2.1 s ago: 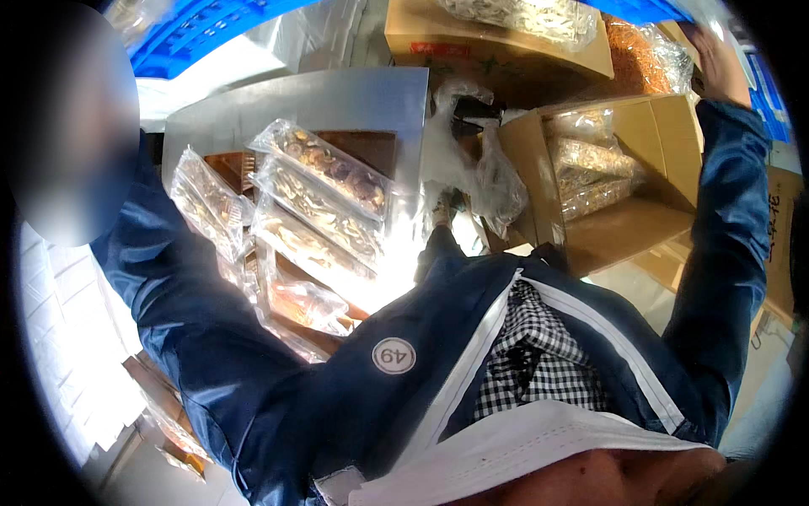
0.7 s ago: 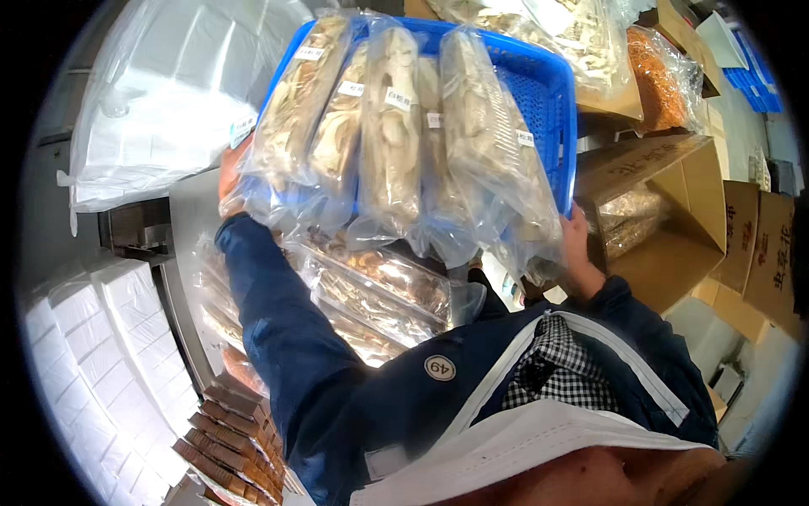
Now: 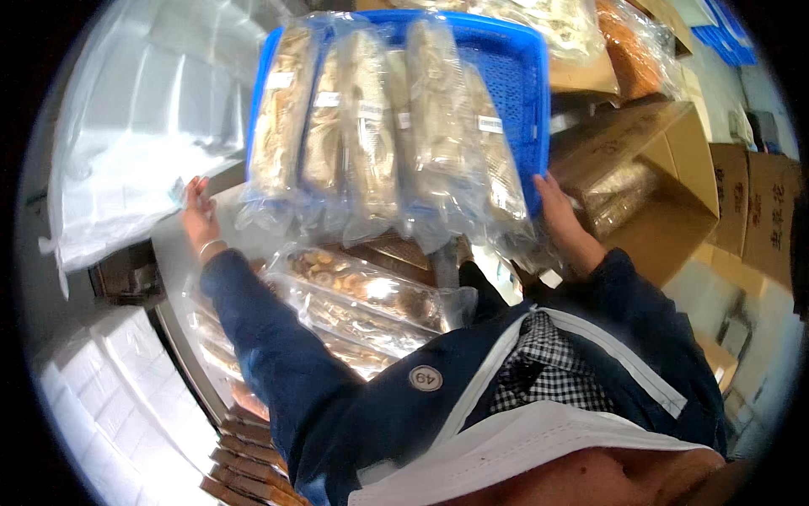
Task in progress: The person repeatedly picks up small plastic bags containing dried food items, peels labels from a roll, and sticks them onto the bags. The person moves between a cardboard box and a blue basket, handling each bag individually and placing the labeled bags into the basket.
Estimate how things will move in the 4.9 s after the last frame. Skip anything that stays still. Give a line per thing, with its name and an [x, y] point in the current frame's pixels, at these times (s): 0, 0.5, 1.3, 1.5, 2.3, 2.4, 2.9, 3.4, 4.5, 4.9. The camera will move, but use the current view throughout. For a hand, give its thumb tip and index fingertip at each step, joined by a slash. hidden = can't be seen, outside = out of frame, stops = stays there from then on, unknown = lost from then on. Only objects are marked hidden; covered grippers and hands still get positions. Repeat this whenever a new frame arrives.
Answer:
open cardboard box of bagged brown dried food: [632, 196] [636, 200] [617, 205] [622, 221] [643, 289] [643, 289] [643, 289] [643, 289] hidden hidden
folded strip of white labels: [178, 192] outside hidden hidden [606, 436] [596, 428] [548, 463] [533, 484] outside outside
right hand: [537, 178]/[533, 170] [598, 271]/[592, 259] [661, 251]/[659, 250] [647, 277]/[646, 274] [612, 440]/[600, 435] [592, 434]/[583, 427] [528, 473]/[528, 465] [444, 445]/[442, 443] outside outside

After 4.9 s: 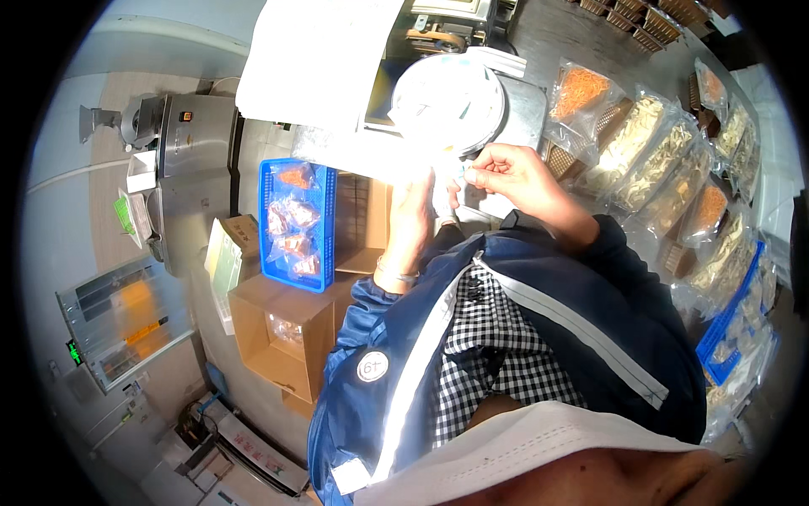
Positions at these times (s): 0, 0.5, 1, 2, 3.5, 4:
folded strip of white labels: [444, 180] [441, 191] [451, 204] [414, 186] [419, 198] [425, 166]
short label strip with blue backing: hidden hidden hidden hidden [482, 86] [523, 89]
left hand: [428, 167]/[442, 158] [429, 181]/[441, 170] [442, 197]/[453, 181] [403, 174]/[414, 162] [402, 185]/[403, 171] [431, 119]/[429, 104]
right hand: [472, 176]/[472, 178] [463, 187]/[465, 195] [466, 203]/[473, 207] [464, 101]/[467, 97] [495, 74]/[489, 65] [520, 96]/[515, 86]

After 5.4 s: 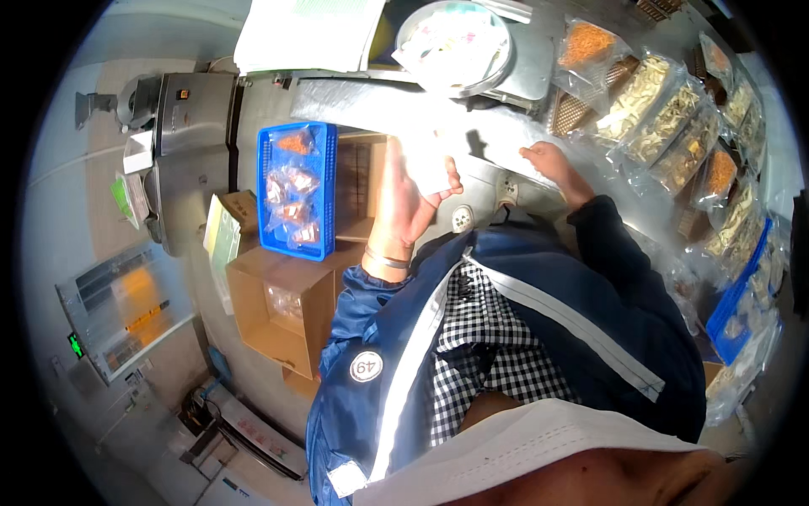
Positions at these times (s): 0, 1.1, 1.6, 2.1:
folded strip of white labels: [426, 159] [602, 363] [634, 406] [666, 400]
left hand: [396, 143]/[442, 134] [623, 350]/[620, 347] [651, 390]/[639, 397] [677, 392]/[665, 397]
right hand: [521, 151]/[528, 154] [605, 371]/[630, 357] [635, 413]/[639, 416] [664, 405]/[668, 407]

